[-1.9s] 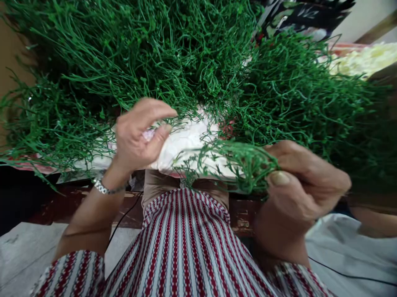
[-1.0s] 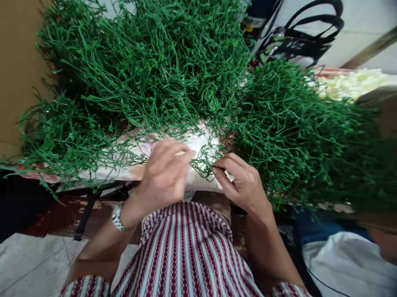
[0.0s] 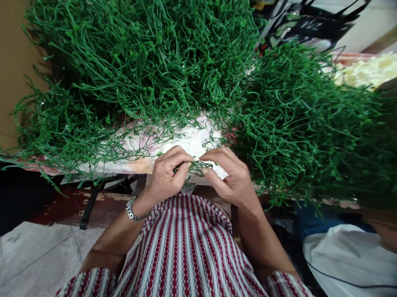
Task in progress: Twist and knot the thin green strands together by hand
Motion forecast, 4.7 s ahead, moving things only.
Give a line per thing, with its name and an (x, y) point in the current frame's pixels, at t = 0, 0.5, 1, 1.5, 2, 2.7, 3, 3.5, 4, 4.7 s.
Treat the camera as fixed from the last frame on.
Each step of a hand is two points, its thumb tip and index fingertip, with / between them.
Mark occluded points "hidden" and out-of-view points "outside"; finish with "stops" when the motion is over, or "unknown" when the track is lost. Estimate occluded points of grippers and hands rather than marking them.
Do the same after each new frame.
bunch of thin green strands: (196, 167) (196, 175) (197, 177) (196, 178) (190, 188) (193, 200) (194, 202) (181, 184) (187, 175) (187, 186)
left hand: (189, 162)/(195, 164) (193, 170)/(195, 176) (194, 178)/(195, 183) (195, 177)/(194, 184) (189, 183)/(188, 191) (179, 192)/(178, 203) (176, 196)/(176, 208) (173, 176)/(174, 182) (183, 170)/(183, 173) (183, 190)/(176, 199)
right hand: (205, 171)/(201, 163) (195, 180)/(197, 173) (197, 179)/(191, 172) (197, 178)/(189, 169) (203, 180)/(198, 186) (194, 204)/(199, 207) (196, 202)/(203, 209) (210, 179)/(206, 185) (184, 176)/(184, 172) (187, 191)/(191, 194)

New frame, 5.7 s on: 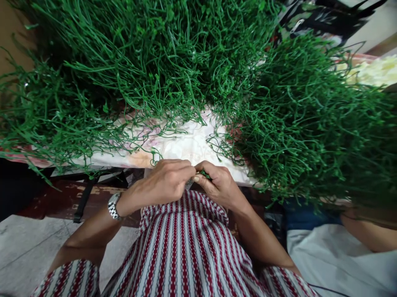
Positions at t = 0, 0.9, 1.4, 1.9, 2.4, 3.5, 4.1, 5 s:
bunch of thin green strands: (200, 175) (206, 169) (210, 165) (214, 157) (208, 165) (202, 180) (201, 171) (219, 141)
right hand: (192, 177)/(194, 176) (331, 180)/(299, 190) (384, 110)/outside (218, 155)/(213, 155) (212, 165)/(212, 167) (206, 165)/(200, 170) (200, 167)/(197, 170) unknown

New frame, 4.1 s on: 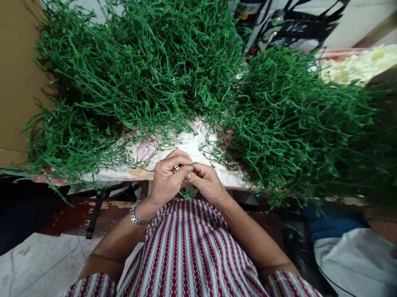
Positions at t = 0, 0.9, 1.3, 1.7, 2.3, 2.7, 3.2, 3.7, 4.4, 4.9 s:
bunch of thin green strands: (187, 177) (196, 149) hidden hidden hidden hidden hidden hidden hidden hidden
bunch of thin green strands: hidden hidden (194, 163) (188, 170) (186, 181) (184, 198) (173, 203) (174, 172) (178, 206) (170, 168)
left hand: (192, 166)/(193, 169) (195, 152)/(194, 154) (181, 155)/(189, 142) (180, 171)/(183, 173) (179, 177)/(178, 186) (171, 188)/(166, 198) (163, 189)/(157, 201) (171, 170)/(173, 171) (160, 199)/(161, 209) (165, 166)/(166, 170)

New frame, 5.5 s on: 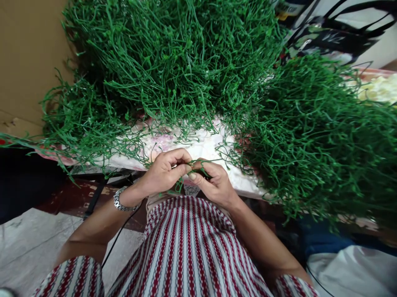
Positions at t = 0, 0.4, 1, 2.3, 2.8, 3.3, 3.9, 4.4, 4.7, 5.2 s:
bunch of thin green strands: (191, 171) (192, 171) (196, 195) (201, 176) (200, 176) (202, 174) (196, 180) (185, 169) (200, 168) (203, 171)
left hand: (191, 166)/(189, 168) (189, 175)/(185, 174) (187, 186)/(187, 196) (205, 164)/(197, 174) (202, 162)/(200, 171) (208, 177)/(193, 182) (201, 177)/(191, 184) (198, 165)/(189, 173) (199, 160)/(191, 171) (202, 167)/(200, 172)
right hand: (189, 174)/(188, 174) (190, 177)/(188, 177) (203, 193)/(199, 196) (202, 177)/(196, 179) (207, 179)/(201, 182) (203, 177)/(202, 182) (205, 181)/(201, 188) (218, 158)/(213, 163) (196, 177)/(194, 168) (196, 178)/(195, 178)

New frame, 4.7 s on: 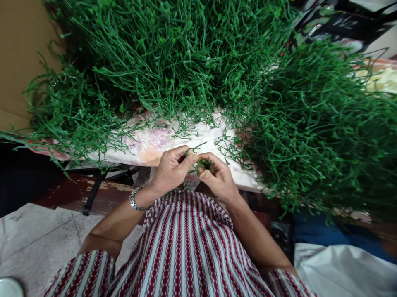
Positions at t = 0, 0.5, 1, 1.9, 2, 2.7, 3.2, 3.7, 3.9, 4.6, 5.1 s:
bunch of thin green strands: (200, 163) (203, 166) (192, 169) hidden hidden hidden hidden hidden hidden hidden hidden
long branched green strand: hidden hidden hidden (171, 115) (174, 117) (205, 154) (207, 159) (207, 171) (206, 171) (203, 167) (204, 168)
left hand: (199, 155)/(190, 166) (202, 162)/(200, 168) (194, 153)/(192, 164) (182, 116)/(180, 127) (186, 116)/(183, 129) (188, 168)/(191, 165) (188, 168)/(196, 168) (187, 171)/(194, 174) (185, 171)/(193, 173) (186, 172)/(190, 174) (187, 173)/(192, 175)
right hand: (196, 173)/(193, 163) (195, 173)/(194, 174) (192, 180)/(191, 189) unknown

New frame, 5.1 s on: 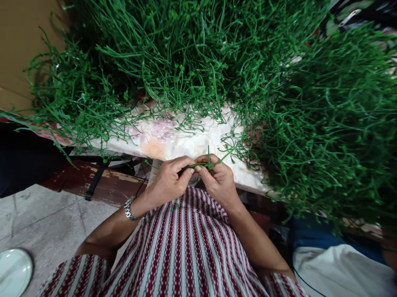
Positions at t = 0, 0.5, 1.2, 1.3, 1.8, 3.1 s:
long branched green strand: (209, 165) (207, 176) (203, 158) (204, 158) (196, 157) (193, 158)
left hand: (191, 169)/(196, 171) (189, 176)/(188, 186) (194, 168)/(196, 170) (194, 168)/(194, 170) (192, 166)/(188, 169) (194, 169)/(188, 171)
right hand: (197, 166)/(195, 164) (199, 177)/(197, 183) (201, 166)/(195, 168) (193, 171)/(191, 169) (193, 175)/(190, 176) (199, 179)/(195, 181)

